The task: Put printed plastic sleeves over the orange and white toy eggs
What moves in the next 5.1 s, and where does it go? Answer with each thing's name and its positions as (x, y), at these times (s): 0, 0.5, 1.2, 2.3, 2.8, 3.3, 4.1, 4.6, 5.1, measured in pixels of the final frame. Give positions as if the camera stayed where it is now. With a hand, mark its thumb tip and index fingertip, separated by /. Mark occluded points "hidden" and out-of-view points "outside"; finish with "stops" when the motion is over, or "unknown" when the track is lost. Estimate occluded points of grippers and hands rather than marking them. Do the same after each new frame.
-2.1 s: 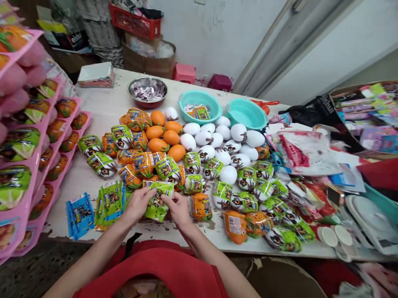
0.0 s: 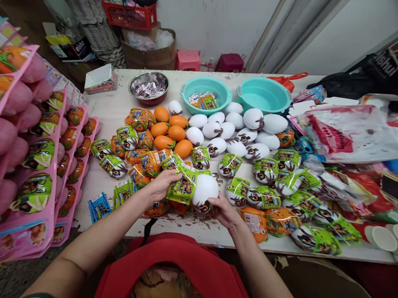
white toy egg with brown claw print: (205, 193) (189, 212) (184, 219) (199, 206) (225, 187) (247, 171) stops
green printed plastic sleeve: (183, 185) (183, 197) (180, 199) (199, 202) (225, 184) (247, 168) stops
white toy egg with brown claw print: (216, 147) (216, 147) (216, 147) (216, 147) (216, 147) (216, 147) (216, 147) (216, 146) (221, 140)
green printed plastic sleeve: (124, 195) (124, 195) (124, 195) (124, 195) (124, 195) (111, 196) (179, 192) (169, 167) (153, 173)
left hand: (186, 175)/(188, 176) (196, 193)/(191, 198) (178, 214)/(184, 205) (176, 217)/(180, 206) (123, 194)/(120, 199) (111, 198)/(113, 199) (172, 187)/(175, 189) (161, 162)/(163, 158) (145, 167)/(148, 167)
right hand: (209, 199)/(204, 185) (193, 217)/(186, 194) (187, 218)/(187, 196) (198, 222)/(197, 211) unknown

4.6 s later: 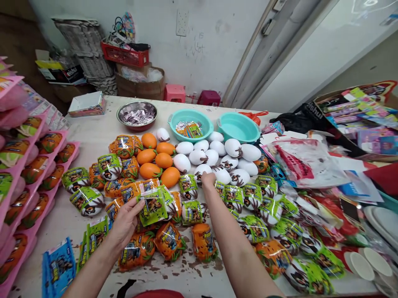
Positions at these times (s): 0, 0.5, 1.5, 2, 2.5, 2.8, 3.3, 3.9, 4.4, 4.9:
white toy egg with brown claw print: (203, 173) (207, 168) (161, 255) (156, 285) (163, 276) (183, 231) (196, 213) (209, 195) stops
green printed plastic sleeve: (154, 205) (137, 214) (151, 233) (154, 252) (163, 274) (183, 226) (196, 208) (209, 190) stops
green printed plastic sleeve: (99, 234) (99, 234) (99, 234) (99, 234) (99, 234) (99, 234) (99, 234) (73, 256) (129, 247) (162, 210)
left hand: (145, 200)/(148, 194) (127, 208)/(129, 206) (143, 228)/(148, 210) (145, 288)/(161, 255) outside/(165, 277) (144, 263)/(152, 243) (95, 239)/(86, 246) (72, 249)/(68, 264) (125, 236)/(125, 244) (160, 212)/(163, 209)
right hand: (203, 167)/(206, 167) (201, 161)/(209, 165) (159, 275)/(156, 234) (157, 284)/(157, 243) outside/(162, 282) (183, 250)/(184, 233) unknown

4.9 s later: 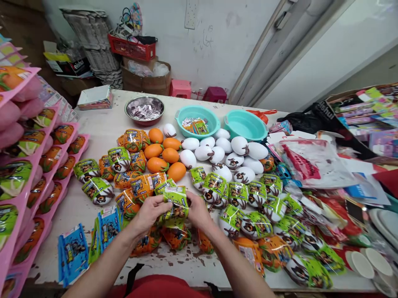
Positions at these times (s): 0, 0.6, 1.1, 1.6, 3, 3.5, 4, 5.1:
white toy egg with brown claw print: (188, 159) (189, 153) (176, 219) (166, 242) (251, 217) (253, 212) (255, 207) (255, 207)
green printed plastic sleeve: (173, 201) (131, 194) (150, 204) (159, 220) (252, 211) (254, 206) (255, 201) (255, 201)
left hand: (172, 203)/(174, 201) (127, 188)/(126, 186) (151, 194)/(157, 190) (151, 213)/(152, 197) (155, 229)/(157, 223) (102, 228)/(95, 235) (94, 232)/(93, 231) (93, 236)/(94, 240)
right hand: (179, 204)/(179, 203) (184, 158)/(194, 147) (179, 220)/(175, 212) (171, 245)/(164, 221) (251, 217)/(256, 220) unknown

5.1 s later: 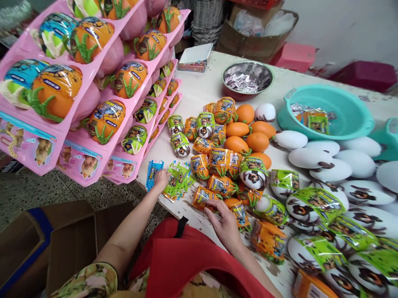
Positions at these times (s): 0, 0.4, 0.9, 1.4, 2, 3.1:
white toy egg with brown claw print: (309, 158) (309, 158) (309, 158) (309, 158) (309, 157) (241, 215)
green printed plastic sleeve: (176, 178) (180, 184) (210, 190) (233, 194) (208, 172) (217, 187)
left hand: (170, 174)/(170, 177) (180, 178)/(179, 182) (235, 195)/(225, 201) (296, 193)/(290, 191) (235, 157)/(233, 152) (267, 194)/(253, 196)
right hand: (206, 209)/(205, 205) (196, 200)/(197, 193) (245, 210)/(243, 208) (288, 204)/(285, 205) (315, 159)/(309, 150) (263, 221)/(246, 200)

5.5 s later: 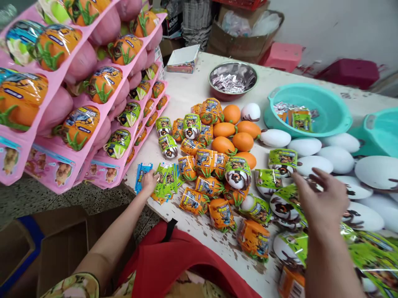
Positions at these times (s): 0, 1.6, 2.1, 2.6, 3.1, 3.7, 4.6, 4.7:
white toy egg with brown claw print: hidden (350, 195) (246, 258) (224, 241) (225, 243) (303, 215) (314, 193) (314, 193)
green printed plastic sleeve: (165, 175) (225, 177) (223, 217) (220, 221) (225, 224) (302, 212) (315, 189) (315, 189)
green printed plastic sleeve: hidden hidden hidden hidden (176, 179) (176, 179) (159, 175) (165, 177)
left hand: (158, 175)/(157, 175) (233, 174)/(230, 172) (240, 217)/(239, 218) (245, 225)/(243, 221) (230, 254)/(238, 230) (226, 211)/(223, 193) (162, 173)/(159, 173) (167, 175)/(165, 175)

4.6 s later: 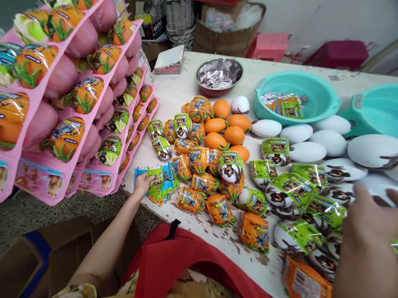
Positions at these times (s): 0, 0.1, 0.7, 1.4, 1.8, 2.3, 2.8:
white toy egg with brown claw print: (373, 151) (373, 151) (373, 151) (373, 151) (373, 151) (320, 183) (251, 225)
green printed plastic sleeve: (155, 177) (161, 178) (235, 202) (259, 207) (244, 177) (221, 176) (235, 199)
left hand: (157, 175)/(155, 175) (161, 176)/(161, 177) (233, 198)/(230, 203) (284, 198)/(279, 198) (252, 174)/(245, 168) (225, 171)/(221, 167) (247, 191)/(246, 191)

